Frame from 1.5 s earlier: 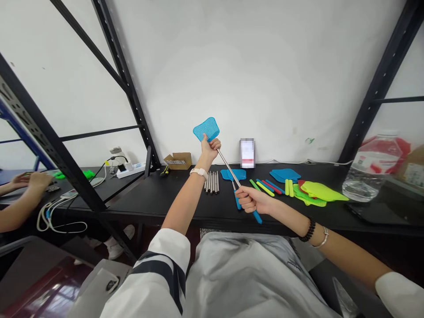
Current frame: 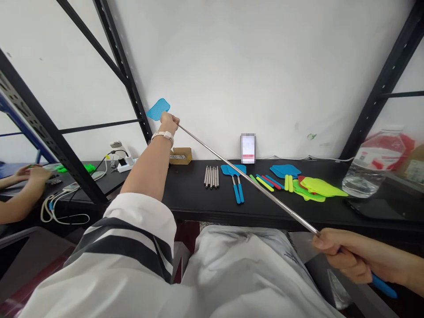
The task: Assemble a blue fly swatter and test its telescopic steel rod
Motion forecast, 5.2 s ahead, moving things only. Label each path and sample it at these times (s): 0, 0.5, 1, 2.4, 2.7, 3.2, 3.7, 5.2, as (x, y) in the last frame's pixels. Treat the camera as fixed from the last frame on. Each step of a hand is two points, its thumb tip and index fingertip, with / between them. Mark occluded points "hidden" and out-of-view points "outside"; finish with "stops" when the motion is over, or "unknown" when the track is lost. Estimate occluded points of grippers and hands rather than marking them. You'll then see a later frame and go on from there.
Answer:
blue telescopic fly swatter: (248, 178) (244, 179) (235, 170) (242, 165) (245, 166) (248, 179) (245, 169) (250, 184)
left hand: (170, 113)/(165, 118) (172, 108)/(179, 108) (170, 82)/(179, 85) (201, 81)/(204, 88) (210, 96)/(214, 101) (234, 135)/(237, 141) (230, 126)/(230, 131) (242, 162)/(247, 170)
right hand: (316, 244)/(335, 250) (303, 259)/(325, 269) (293, 266)/(311, 274) (278, 256)/(296, 259) (280, 248)/(297, 252) (261, 227)/(276, 229) (263, 213)/(271, 220) (260, 211)/(270, 219)

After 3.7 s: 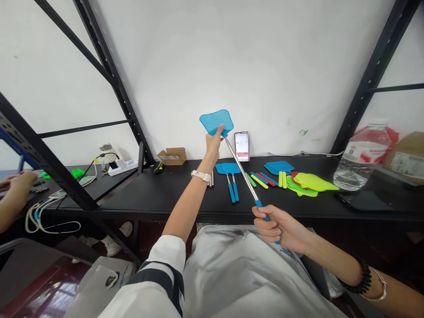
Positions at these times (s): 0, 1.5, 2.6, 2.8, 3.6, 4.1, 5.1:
blue telescopic fly swatter: (240, 168) (246, 183) (236, 189) (238, 190) (232, 177) (235, 177) (227, 180)
left hand: (224, 125)/(223, 129) (237, 161)/(242, 168) (230, 182)/(237, 183) (234, 182)/(239, 182) (230, 187)/(234, 187) (224, 186)/(229, 187) (231, 194)/(233, 188)
right hand: (260, 211)/(268, 218) (257, 209)/(267, 216) (250, 211)/(250, 221) (252, 210)/(251, 219) (233, 178)/(231, 183) (238, 186)/(238, 179) (230, 199)/(227, 187)

